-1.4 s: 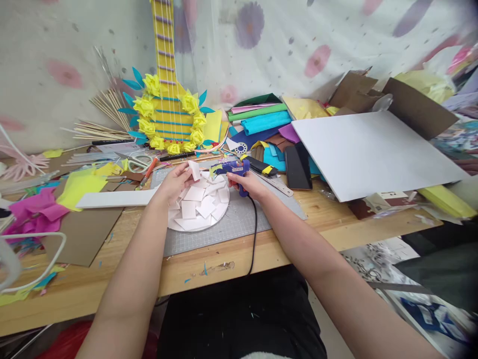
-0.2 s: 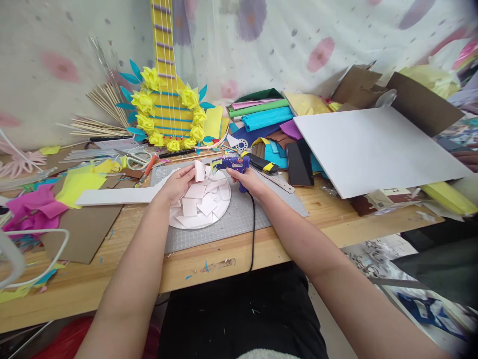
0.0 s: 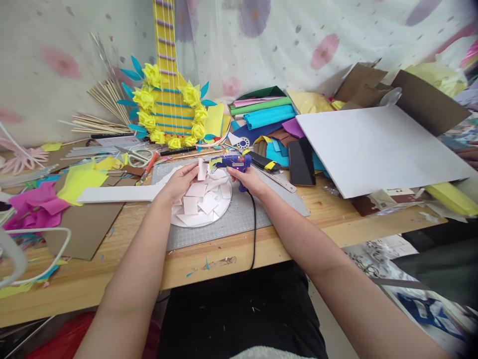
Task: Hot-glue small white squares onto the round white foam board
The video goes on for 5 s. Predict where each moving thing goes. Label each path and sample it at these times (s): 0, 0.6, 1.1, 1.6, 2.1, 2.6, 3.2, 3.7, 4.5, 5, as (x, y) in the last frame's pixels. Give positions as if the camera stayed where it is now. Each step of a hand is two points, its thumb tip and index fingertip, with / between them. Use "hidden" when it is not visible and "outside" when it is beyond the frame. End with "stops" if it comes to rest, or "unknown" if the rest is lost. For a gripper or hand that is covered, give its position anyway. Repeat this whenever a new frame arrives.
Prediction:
blue hot glue gun: (235, 163) (232, 166) (230, 169) (234, 163) (231, 167) (252, 154) (249, 155) (247, 154) (247, 156) (243, 157)
small white foam square: (202, 170) (199, 168) (199, 167) (201, 169) (198, 167) (189, 146) (207, 158) (208, 164) (211, 167) (210, 169)
left hand: (202, 168)/(205, 161) (199, 166)/(202, 161) (197, 165)/(199, 161) (199, 167)/(203, 163) (196, 165)/(199, 162) (186, 154)/(181, 147) (199, 167)/(204, 161) (197, 171)/(205, 165) (199, 174)/(205, 169) (190, 166)/(191, 166)
right hand: (225, 168)/(232, 174) (223, 173)/(230, 175) (223, 176)/(229, 178) (224, 169)/(234, 175) (223, 174)/(227, 179) (245, 150)/(243, 162) (241, 152)/(240, 163) (238, 154)/(239, 164) (236, 156)/(238, 166) (231, 158)/(234, 166)

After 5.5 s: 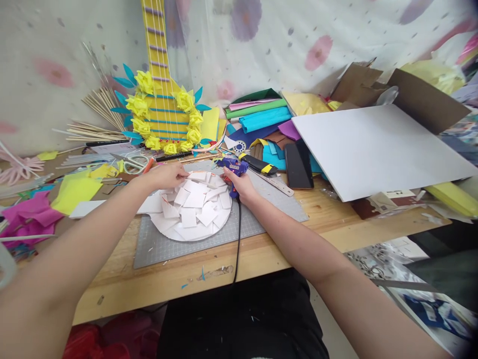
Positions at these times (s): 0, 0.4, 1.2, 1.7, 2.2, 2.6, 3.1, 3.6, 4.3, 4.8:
blue hot glue gun: (234, 167) (234, 166) (234, 166) (243, 164) (249, 161) (243, 163) (239, 163) (242, 163) (249, 163) (246, 161)
curved white foam strip: hidden hidden hidden hidden hidden hidden (216, 143) (216, 143) (217, 145) (208, 176)
left hand: (185, 180)/(188, 179) (196, 175)/(200, 174) (196, 178)/(200, 175) (202, 179)/(201, 175) (200, 178)/(200, 175) (200, 179)/(201, 174) (201, 178)/(204, 176) (199, 179)/(202, 176) (208, 156)/(206, 153) (210, 174)/(210, 166)
right hand: (222, 167)/(224, 174) (221, 167)/(224, 173) (223, 168)/(223, 174) (231, 160)/(232, 168) (246, 154)/(242, 164) (233, 162)/(234, 166) (230, 171)/(234, 173) (232, 169)/(235, 173) (237, 165)/(238, 168) (237, 165)/(238, 168)

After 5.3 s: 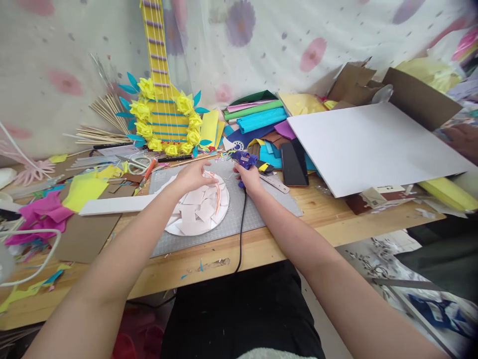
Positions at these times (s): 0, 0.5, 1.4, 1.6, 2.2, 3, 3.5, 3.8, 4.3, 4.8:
blue hot glue gun: (244, 160) (243, 159) (244, 159) (244, 160) (243, 160) (245, 157) (226, 168) (220, 175) (216, 179) (215, 179)
curved white foam strip: (219, 185) (221, 188) (223, 188) (222, 187) (219, 186) (211, 181) (182, 154) (180, 156) (182, 157) (186, 159)
left hand: (218, 181)/(210, 165) (221, 199)/(218, 172) (223, 201)/(218, 172) (223, 202)/(219, 173) (224, 201)/(217, 169) (217, 181)/(207, 183) (178, 151)/(184, 164) (172, 153)/(181, 165) (178, 152)/(185, 167) (184, 154)/(189, 168)
right hand: (235, 164)/(235, 166) (235, 165)/(235, 168) (234, 166)/(235, 167) (234, 165)/(235, 167) (233, 165)/(235, 167) (235, 161)/(235, 163) (219, 176)/(224, 182) (211, 184)/(220, 186) (208, 189)/(216, 190) (208, 189)/(214, 188)

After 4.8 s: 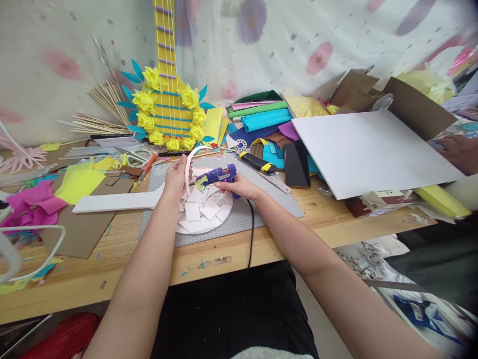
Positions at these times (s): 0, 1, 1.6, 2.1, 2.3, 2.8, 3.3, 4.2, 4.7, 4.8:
blue hot glue gun: (220, 176) (226, 166) (234, 161) (239, 158) (240, 157) (242, 158) (243, 159) (244, 159) (239, 158) (238, 159)
curved white foam strip: (192, 154) (199, 158) stops
left hand: (188, 149)/(192, 163) (198, 155)/(197, 167) stops
right hand: (213, 185)/(217, 185) (217, 173)/(224, 177) (224, 164)/(233, 174) (229, 161)/(237, 171) (229, 160)/(238, 170) (232, 161)/(240, 170) (233, 161)/(237, 169) (234, 161)/(239, 171) (229, 162)/(236, 172) (228, 162)/(234, 172)

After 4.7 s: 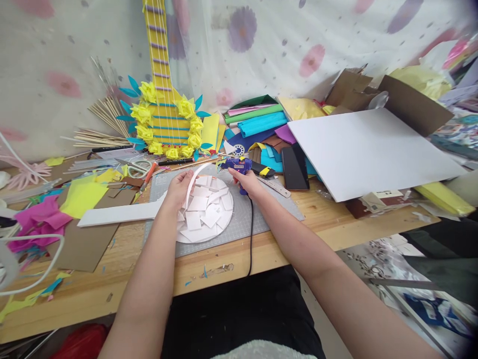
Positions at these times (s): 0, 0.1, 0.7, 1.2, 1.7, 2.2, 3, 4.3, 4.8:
blue hot glue gun: (237, 166) (236, 166) (227, 171) (246, 161) (247, 164) (246, 170) stops
curved white foam strip: (198, 170) (198, 170) (198, 168) (196, 166) (192, 158) (205, 162) (209, 167) (213, 178) (215, 177)
left hand: (196, 168)/(197, 178) (196, 167)/(197, 178) (196, 167)/(196, 178) (193, 165)/(194, 177) (191, 161)/(189, 173) (210, 162)/(205, 171) (215, 165)/(211, 176) (191, 179)/(200, 175) (196, 179)/(200, 181)
right hand: (227, 169)/(235, 179) (226, 169)/(233, 178) (217, 175)/(228, 184) (235, 166)/(239, 169) (241, 163)/(249, 160) (209, 178)/(213, 179) (218, 178)/(219, 175) (224, 190)/(228, 187) (228, 188)/(231, 186)

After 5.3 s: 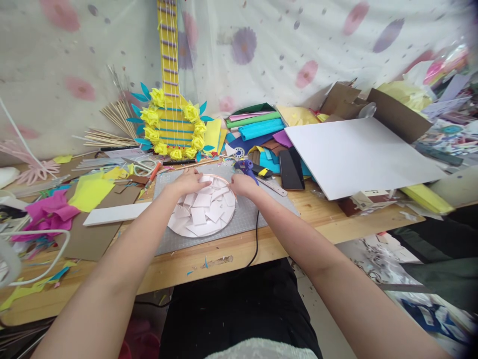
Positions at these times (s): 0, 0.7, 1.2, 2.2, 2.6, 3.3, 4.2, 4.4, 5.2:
left hand: (209, 182)/(203, 179) (214, 195)/(204, 178) (215, 196)/(207, 175) (217, 197)/(207, 175) (217, 197)/(207, 175) (216, 197)/(207, 176) (217, 197)/(207, 176) (217, 197)/(210, 174) (218, 198)/(214, 175)
right hand: (229, 185)/(232, 184) (226, 180)/(224, 177) (220, 180)/(213, 178) (221, 180)/(213, 177) (222, 180)/(214, 178) (228, 185)/(221, 183) (228, 186)/(225, 189) (227, 186)/(224, 190) (224, 184)/(226, 186)

